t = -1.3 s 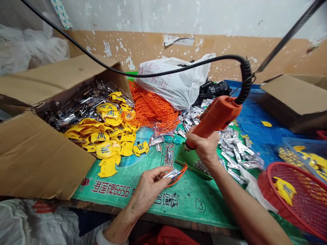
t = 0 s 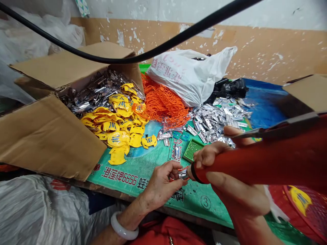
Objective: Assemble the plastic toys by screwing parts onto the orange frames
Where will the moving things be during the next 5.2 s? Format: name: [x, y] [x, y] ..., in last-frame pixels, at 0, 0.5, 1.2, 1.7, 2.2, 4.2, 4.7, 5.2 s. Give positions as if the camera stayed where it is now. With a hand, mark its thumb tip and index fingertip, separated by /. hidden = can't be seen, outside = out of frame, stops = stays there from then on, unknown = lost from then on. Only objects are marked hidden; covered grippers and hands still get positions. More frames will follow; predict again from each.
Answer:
orange electric screwdriver: [271, 158] [274, 158] [276, 154] [277, 150] [285, 157] hidden hidden outside
orange toy car frame with silver side panels: [182, 174] [183, 175] [181, 175] [182, 176] [182, 177] hidden hidden outside
left hand: [186, 180]/[185, 171] [186, 180]/[185, 177] [186, 180]/[187, 177] stops
right hand: [210, 172]/[228, 130] [203, 170]/[218, 138] [200, 170]/[218, 135] [199, 166]/[219, 133] [197, 167]/[209, 163] unknown

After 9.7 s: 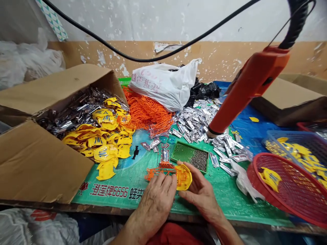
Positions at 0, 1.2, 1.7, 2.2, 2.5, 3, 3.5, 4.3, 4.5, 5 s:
orange electric screwdriver: [244, 90] [244, 90] [244, 90] [244, 90] [244, 90] [244, 90] [225, 102] [202, 117] stops
orange toy car frame with silver side panels: [163, 174] [177, 179] [179, 201] [171, 206] [170, 207] [166, 206] [166, 206] [167, 198] stops
yellow toy car hood: [183, 177] [190, 186] [182, 181] [177, 181] [175, 179] [172, 179] [171, 179] [170, 173] stops
left hand: [171, 190]/[179, 178] [177, 203]/[185, 187] [180, 189]/[183, 202] [171, 169]/[180, 184] [174, 175]/[179, 187] [176, 183]/[179, 181] [175, 181]/[177, 184] [174, 174]/[176, 180] stops
right hand: [181, 195]/[184, 164] [181, 207]/[186, 178] [189, 185]/[187, 176] [179, 179]/[180, 169] [176, 179]/[180, 170] [173, 178]/[175, 173] unknown

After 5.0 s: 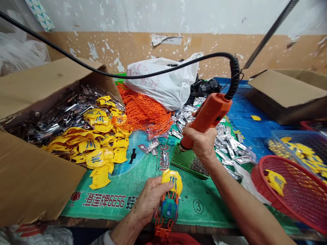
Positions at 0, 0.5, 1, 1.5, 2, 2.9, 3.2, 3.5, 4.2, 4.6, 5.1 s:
orange electric screwdriver: [206, 119] [207, 120] [210, 119] [258, 127] hidden [254, 138] [256, 138] [256, 139] [254, 138] hidden hidden
orange toy car frame with silver side panels: [168, 211] [167, 209] [166, 203] [164, 199] [164, 203] [167, 202] [166, 201] [167, 201] [169, 202] [170, 204] [172, 206]
yellow toy car hood: [172, 182] [172, 180] [167, 175] [162, 168] [163, 170] [165, 170] [165, 170] [165, 171] [166, 171] [168, 175] [171, 175]
left hand: [177, 184]/[178, 188] [176, 182]/[178, 186] [169, 176]/[171, 178] [160, 171]/[170, 166] [163, 172]/[170, 171] [164, 172]/[169, 174] [163, 172]/[170, 170] [164, 172]/[171, 170] [166, 171]/[171, 172] [172, 177]/[173, 177] [176, 177]/[178, 178]
right hand: [183, 128]/[188, 128] [183, 129]/[188, 129] [184, 128]/[191, 127] [197, 139]/[208, 120] [189, 150]/[199, 152] [188, 150]/[198, 158] [189, 149]/[200, 158] [190, 151]/[200, 159] [191, 152]/[199, 159] [213, 148]/[229, 143] [196, 154]/[210, 159]

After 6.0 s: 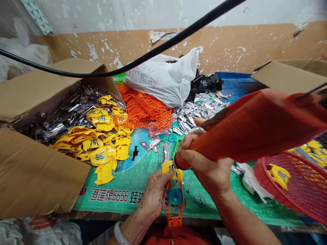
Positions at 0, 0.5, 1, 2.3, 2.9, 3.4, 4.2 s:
orange electric screwdriver: [248, 129] [245, 130] [247, 146] [211, 116] [211, 116] [217, 114] [239, 138]
left hand: [177, 172]/[178, 173] [177, 172]/[177, 173] [175, 175]/[175, 176] [175, 172]/[178, 174] [174, 172]/[177, 172] [174, 171]/[176, 174] [172, 166]/[173, 168]
right hand: [181, 149]/[190, 152] [181, 149]/[190, 154] [182, 161]/[192, 159] [185, 125]/[191, 124] [186, 123]/[192, 124] [189, 122]/[196, 123] [202, 150]/[214, 124]

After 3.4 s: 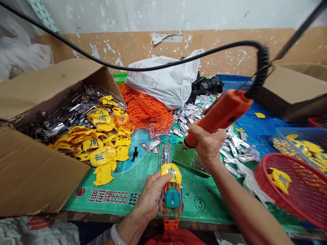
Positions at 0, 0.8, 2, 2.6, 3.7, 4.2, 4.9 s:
orange electric screwdriver: [218, 117] [242, 142] [235, 150] [252, 115] [213, 117] [212, 117] [241, 109]
yellow toy car hood: [171, 174] [168, 168] [166, 169] [169, 170] [176, 176] stops
left hand: [174, 173]/[176, 176] [172, 169]/[173, 170] [172, 169]/[170, 171] [173, 170]/[175, 172] [180, 182]/[181, 180] stops
right hand: [190, 124]/[197, 125] [203, 154]/[215, 127] [181, 163]/[191, 143] [204, 129]/[212, 122] [187, 125]/[192, 126] [186, 124]/[192, 125] [198, 122]/[207, 121]

